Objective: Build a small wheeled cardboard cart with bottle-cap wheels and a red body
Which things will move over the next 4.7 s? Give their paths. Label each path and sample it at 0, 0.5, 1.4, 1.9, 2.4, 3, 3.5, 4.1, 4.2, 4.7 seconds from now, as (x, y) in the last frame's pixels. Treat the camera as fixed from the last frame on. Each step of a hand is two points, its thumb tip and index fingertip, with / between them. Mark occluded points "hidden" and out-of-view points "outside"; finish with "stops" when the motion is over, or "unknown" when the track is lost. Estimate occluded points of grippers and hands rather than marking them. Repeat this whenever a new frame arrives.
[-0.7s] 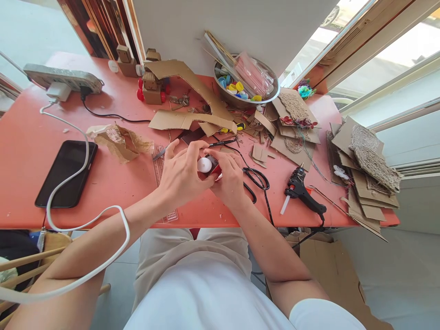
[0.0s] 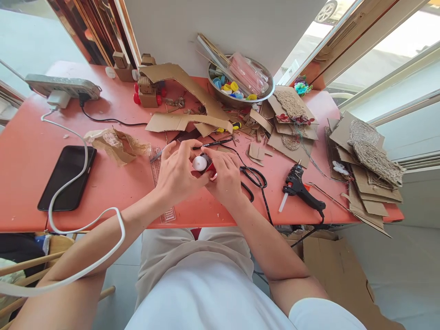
red cardboard cart with white bottle-cap wheels: (206, 164) (204, 163) (187, 148) (154, 120) (190, 145) (194, 157) (201, 162) (204, 164) (204, 164) (202, 160)
left hand: (200, 169)/(201, 147) (201, 168)/(198, 144) (182, 151)/(175, 130) (153, 123)/(129, 107) (183, 150)/(174, 129) (192, 161)/(197, 148) (193, 162)/(201, 153) (201, 168)/(207, 159) (202, 167)/(206, 157) (196, 162)/(204, 148)
right hand: (195, 167)/(193, 150) (198, 166)/(195, 148) (226, 150)/(221, 150) (214, 145)/(209, 144) (216, 152)/(217, 152) (212, 150)/(211, 152) (209, 160)/(212, 173) (211, 160)/(207, 174) (210, 161)/(207, 175) (210, 160)/(210, 177)

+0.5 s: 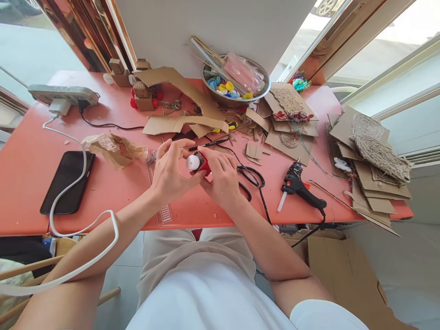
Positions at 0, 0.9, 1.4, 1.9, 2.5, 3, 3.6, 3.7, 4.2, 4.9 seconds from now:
red cardboard cart with white bottle-cap wheels: (200, 164) (184, 149) (149, 123) (185, 146) (190, 158) (196, 163) (200, 165) (200, 165) (197, 162) (187, 152)
left hand: (197, 169)/(193, 145) (178, 152)/(170, 132) (148, 126)/(124, 112) (179, 152)/(169, 131) (188, 163)/(192, 149) (190, 163)/(197, 154) (197, 169)/(202, 160) (198, 168)/(201, 158) (192, 163)/(198, 149) (192, 158)/(180, 139)
right hand: (194, 167)/(191, 149) (222, 150)/(218, 150) (211, 146)/(206, 144) (214, 152)/(214, 152) (206, 151)/(206, 153) (203, 161)/(206, 174) (205, 161)/(201, 175) (204, 162)/(201, 176) (204, 161)/(203, 178) (203, 153)/(215, 163)

